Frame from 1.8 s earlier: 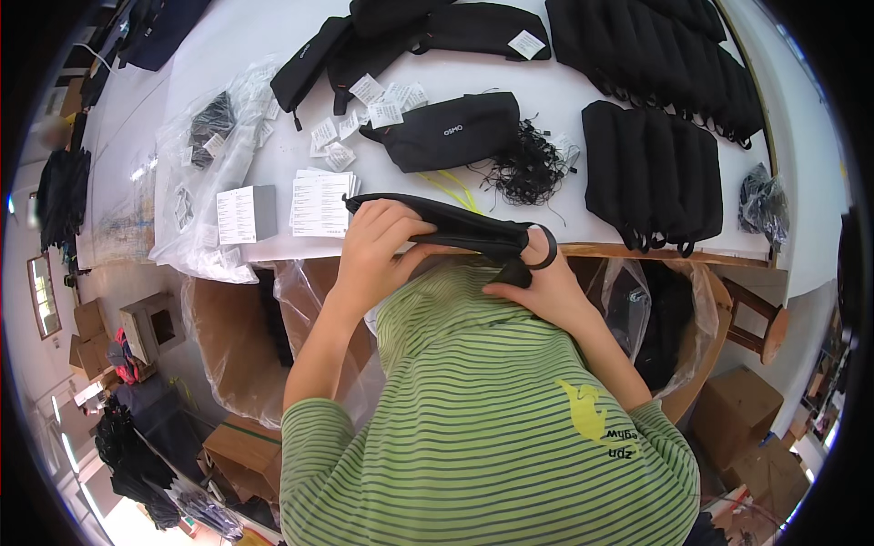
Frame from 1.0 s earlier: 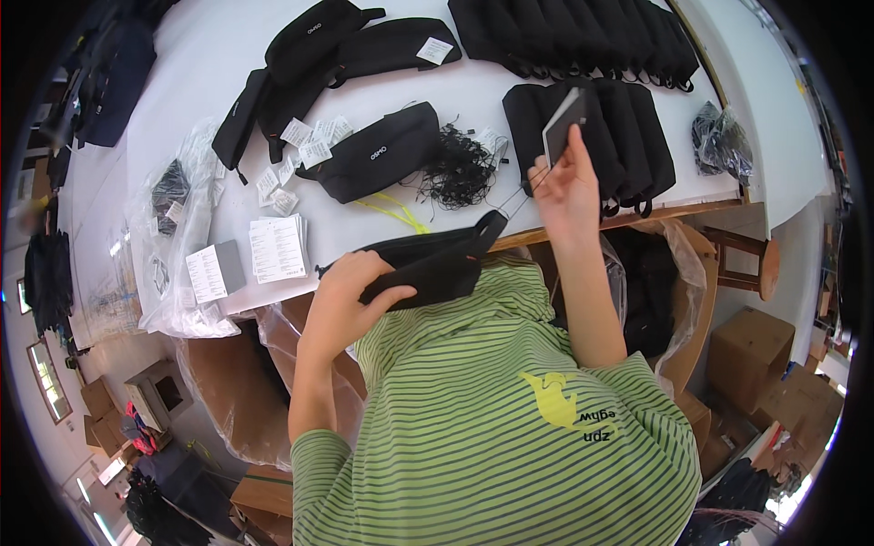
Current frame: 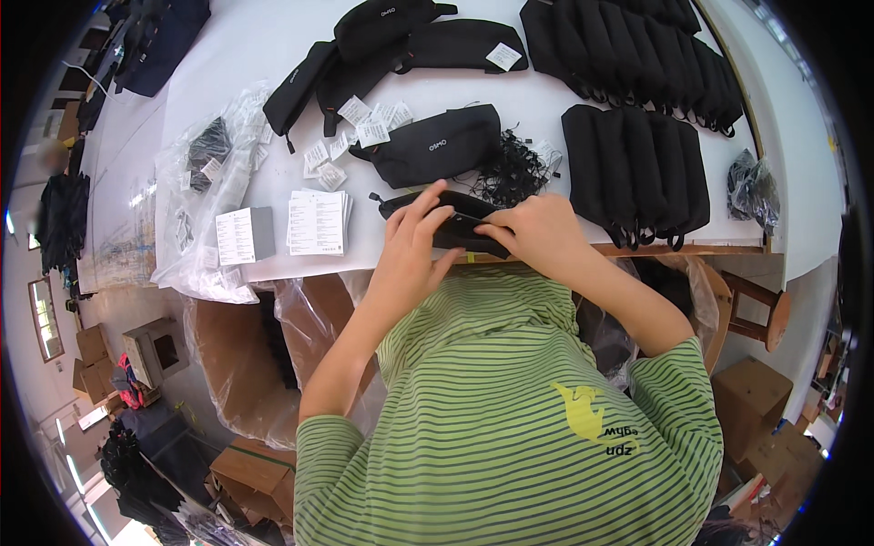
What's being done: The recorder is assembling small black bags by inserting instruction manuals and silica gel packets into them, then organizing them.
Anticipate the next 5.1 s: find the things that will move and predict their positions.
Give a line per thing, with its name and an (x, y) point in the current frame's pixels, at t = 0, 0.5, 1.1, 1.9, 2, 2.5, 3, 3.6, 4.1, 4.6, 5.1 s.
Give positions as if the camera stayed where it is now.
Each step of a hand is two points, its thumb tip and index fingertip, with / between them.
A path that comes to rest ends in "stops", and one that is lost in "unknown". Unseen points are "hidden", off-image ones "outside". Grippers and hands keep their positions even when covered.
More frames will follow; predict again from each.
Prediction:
black zippered pouch: (457, 222) (469, 233) (439, 219) (395, 174) (391, 182) (412, 195) (442, 211) (380, 190) (429, 210) (435, 222) (440, 227)
white silica gel packet: (373, 132) (373, 132) (397, 125) hidden hidden hidden hidden hidden hidden hidden hidden
left hand: (460, 247)/(452, 214) (461, 222)/(464, 210) (387, 130)/(380, 127) (402, 195)/(397, 171) (404, 191)/(404, 174) (408, 197)/(405, 181) (453, 212)/(448, 194) (367, 183)/(386, 172) (447, 221)/(433, 206) (452, 230)/(439, 214) (443, 223)/(435, 211)
right hand: (482, 234)/(499, 228) (502, 257)/(504, 239) (498, 234)/(496, 225) (464, 219)/(468, 200) (454, 226)/(461, 207) (491, 175)/(471, 182) (472, 146)/(478, 134) (445, 260)/(444, 245) (462, 146)/(461, 99) (461, 178)/(456, 126) (494, 181)/(492, 150)

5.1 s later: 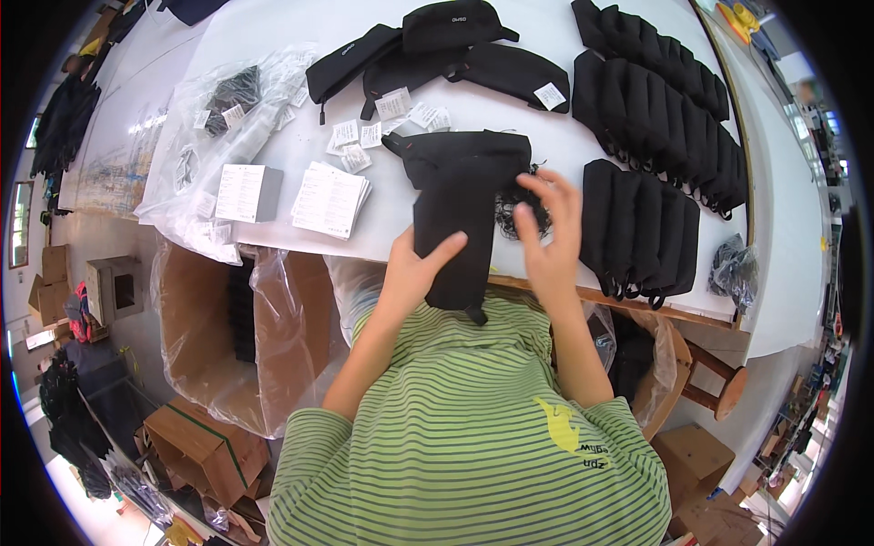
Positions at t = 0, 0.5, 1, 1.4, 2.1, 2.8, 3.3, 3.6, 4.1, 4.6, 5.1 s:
black zippered pouch: (455, 239) (458, 244) (463, 254) (467, 243) (480, 225) (732, 254) (691, 251) (693, 253) (701, 249) stops
black hang tag with white manual: hidden hidden hidden hidden hidden hidden hidden hidden (325, 199) (315, 202) (380, 216)
thin black tag string: hidden hidden hidden hidden hidden hidden hidden hidden (544, 259) (588, 210) (650, 157)
left hand: (461, 236)/(451, 222) (436, 215)/(401, 170) (434, 214)/(425, 212) (453, 226)/(408, 189) (501, 338)/(515, 276) outside (448, 541)/outside (409, 534)/outside (315, 197)/(282, 175) (309, 201)/(284, 188) (413, 227)/(367, 182)
right hand: (520, 210)/(526, 181) (470, 298)/(474, 222) (490, 271)/(485, 238) (490, 258)/(484, 237) (513, 232)/(498, 226) (738, 274)/(731, 268) (698, 267)/(694, 261) (703, 270)/(694, 261) (546, 271)/(553, 269) (601, 203)/(605, 205) (656, 164)/(678, 133)

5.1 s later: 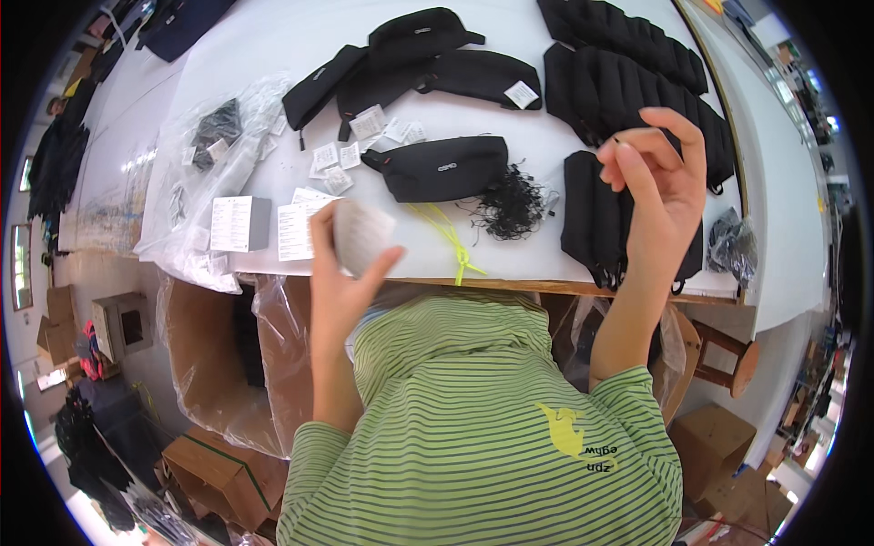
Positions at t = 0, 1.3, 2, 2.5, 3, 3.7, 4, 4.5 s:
black zippered OSMO pouch: (444, 169) (444, 169) (442, 170) (412, 193) (417, 146) (446, 194) (441, 197) (442, 201)
black hang tag with white manual: (361, 236) (444, 311) (452, 265) (454, 268) (472, 259) (477, 268) (481, 274) hidden
thin black tag string: (615, 142) (452, 278) (471, 252) (469, 253) (487, 258) (462, 266) (471, 258) (472, 268)
left hand: (393, 243)/(344, 205) (435, 276)/(451, 273) (368, 168)/(367, 155) (345, 190)/(347, 193) (406, 216)/(410, 189) (447, 261)/(449, 251) (421, 253)/(419, 247) (461, 278)/(456, 277)
right hand: (621, 149)/(641, 113) (460, 280)/(459, 269) (473, 262)/(473, 265) (473, 264)/(475, 268) (491, 267)/(493, 268) (469, 264)/(466, 257) (497, 256)/(501, 247) (484, 255)/(485, 256)

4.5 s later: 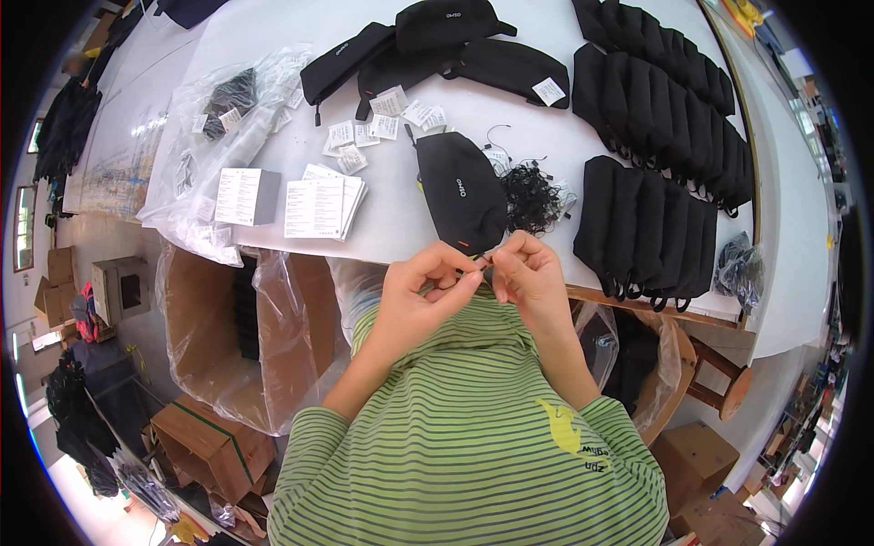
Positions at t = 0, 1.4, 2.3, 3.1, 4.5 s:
black zippered OSMO pouch: (462, 191) (462, 191) (483, 206) (466, 229) (464, 252)
black hang tag with white manual: hidden hidden (555, 348) (517, 298) (571, 192)
left hand: (473, 274)/(467, 272) (471, 278)/(466, 276) (471, 267)/(473, 247) (441, 244)/(450, 223) (442, 275)/(440, 261)
right hand: (499, 252)/(499, 254) (486, 259)/(481, 265) (507, 226)/(509, 213) (513, 249)/(509, 219) (575, 195)/(550, 190)

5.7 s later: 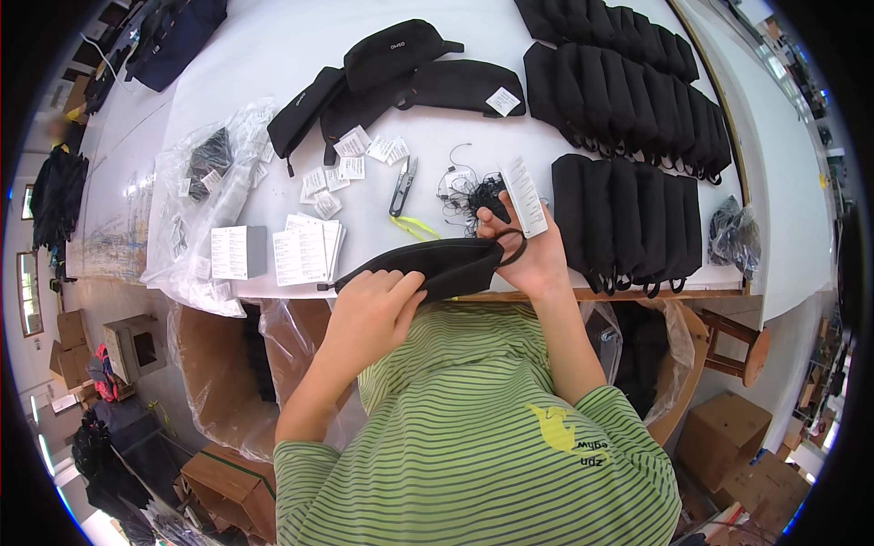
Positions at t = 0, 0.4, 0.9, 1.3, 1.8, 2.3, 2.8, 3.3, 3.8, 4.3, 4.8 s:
black zippered OSMO pouch: (434, 269) (433, 248) (443, 249) (439, 238) (440, 235) (439, 237) (405, 211) (407, 210) (459, 256) (443, 229) (442, 235)
black hang tag with white manual: (523, 198) (562, 182) (561, 191) (448, 243) hidden hidden hidden hidden hidden hidden hidden
white silica gel packet: (351, 168) (351, 168) (351, 168) (351, 168) (371, 174) (396, 183) hidden hidden hidden hidden hidden
left hand: (421, 295)/(417, 284) (420, 269)/(420, 258) (426, 273)/(427, 260) (440, 273)/(432, 245) (385, 177)/(377, 173) (386, 190)/(374, 185) (403, 239)/(387, 209) (403, 223)/(399, 199) (463, 259)/(462, 236) (439, 224)/(455, 216) (439, 230)/(451, 219)
right hand: (531, 197)/(501, 197) (572, 187)/(548, 185) (573, 190)/(563, 183) (458, 247)/(459, 234) (480, 258)/(492, 244) (477, 261)/(488, 248) (456, 251)/(462, 235) (512, 226)/(512, 202) (501, 182)/(505, 167) (482, 244)/(489, 242) (467, 262)/(475, 248)

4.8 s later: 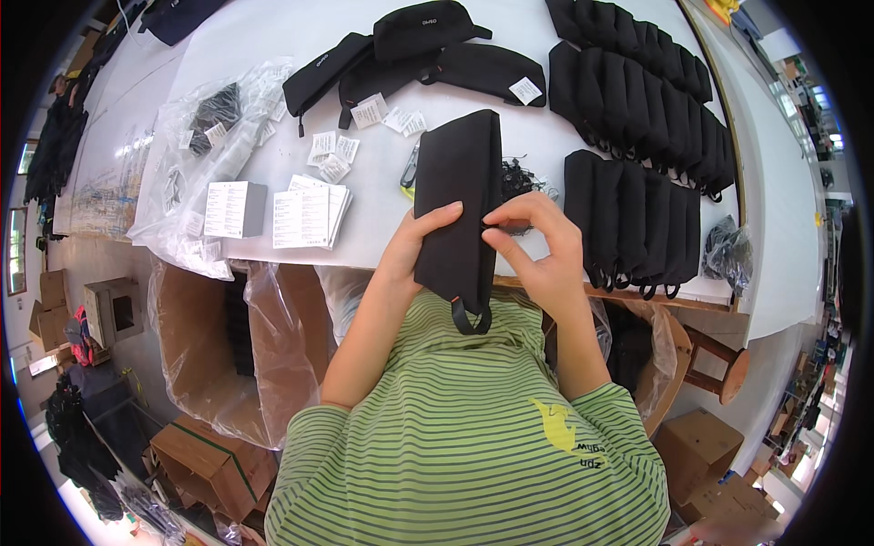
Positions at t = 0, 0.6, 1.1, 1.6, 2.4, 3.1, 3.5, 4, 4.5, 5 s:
black zippered OSMO pouch: (457, 209) (434, 201) (464, 232) (457, 240) (442, 239) (454, 275) (450, 259) (517, 262) (706, 234) (692, 233)
left hand: (455, 204)/(465, 197) (423, 195)/(447, 194) (472, 248)/(463, 227) (463, 258)/(454, 240) (441, 230)/(394, 174) (429, 253)/(433, 214) (406, 232)/(405, 225) (474, 230)/(475, 211) outside outside
right hand: (485, 237)/(494, 223) (461, 280)/(472, 272) (557, 155)/(575, 107) (481, 213)/(510, 144) (450, 311)/(454, 232) (506, 260)/(463, 278) (507, 251)/(500, 228) (566, 275)/(556, 242) (701, 252)/(714, 244) (697, 248)/(692, 241)

